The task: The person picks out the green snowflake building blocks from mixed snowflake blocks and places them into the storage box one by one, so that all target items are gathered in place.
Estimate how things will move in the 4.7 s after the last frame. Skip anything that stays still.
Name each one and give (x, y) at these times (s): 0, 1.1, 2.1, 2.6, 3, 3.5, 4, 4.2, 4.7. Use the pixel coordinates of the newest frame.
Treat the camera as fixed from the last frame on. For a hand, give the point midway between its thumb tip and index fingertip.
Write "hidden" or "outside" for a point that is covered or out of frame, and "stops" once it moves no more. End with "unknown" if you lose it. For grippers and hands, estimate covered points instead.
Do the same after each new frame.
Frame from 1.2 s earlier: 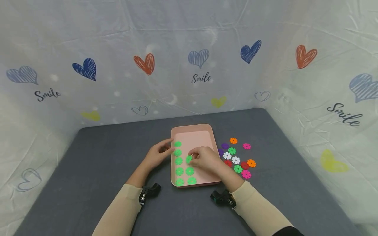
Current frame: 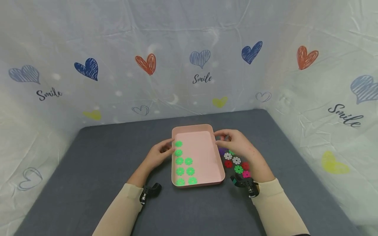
green snowflake block: (232, 152) (235, 145) (192, 141) (189, 153) stops
green snowflake block: (239, 169) (239, 169) (239, 169) (239, 169) (239, 169) (239, 169) (239, 169) (239, 169) (224, 140)
right hand: (214, 138) (234, 146) (191, 141) (186, 152) (187, 150) (202, 144) (236, 170) (238, 171) (219, 143)

